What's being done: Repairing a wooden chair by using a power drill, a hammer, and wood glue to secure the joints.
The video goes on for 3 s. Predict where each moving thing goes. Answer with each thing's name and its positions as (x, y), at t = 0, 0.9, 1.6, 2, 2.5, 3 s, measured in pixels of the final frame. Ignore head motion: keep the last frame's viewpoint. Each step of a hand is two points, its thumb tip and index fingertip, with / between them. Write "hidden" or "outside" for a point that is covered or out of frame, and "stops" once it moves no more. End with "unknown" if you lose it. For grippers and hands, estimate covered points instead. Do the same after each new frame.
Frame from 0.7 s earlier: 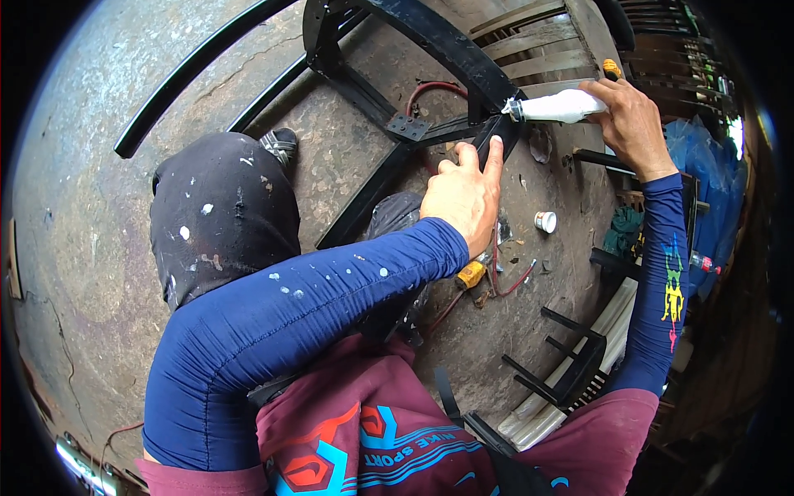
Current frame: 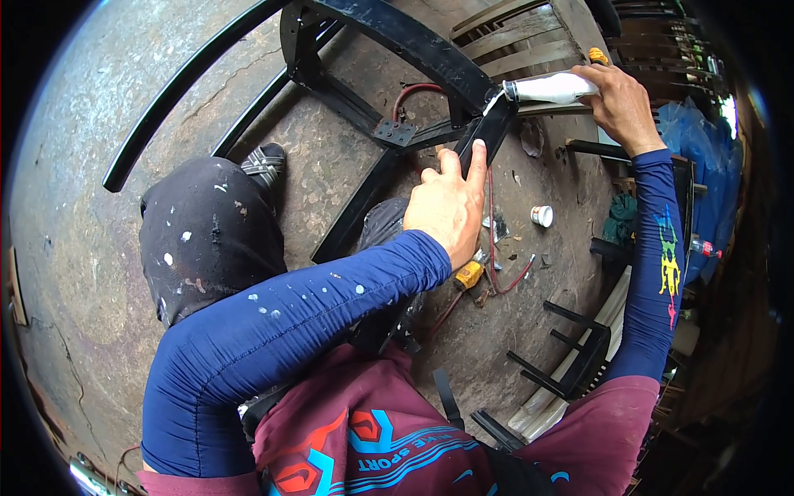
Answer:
white glue bottle: (555, 88) (543, 108) (546, 65) (583, 117) (443, 268) (440, 231)
left hand: (456, 227)/(470, 142) (435, 212)/(464, 142) (438, 211)/(463, 138) (431, 206)/(462, 137) (420, 203)/(469, 135) (412, 200)/(452, 127)
right hand: (593, 90)/(579, 68) (575, 126)/(567, 97) (568, 62)/(551, 45) (584, 136)/(599, 124) (438, 264)/(449, 264) (438, 240)/(455, 236)

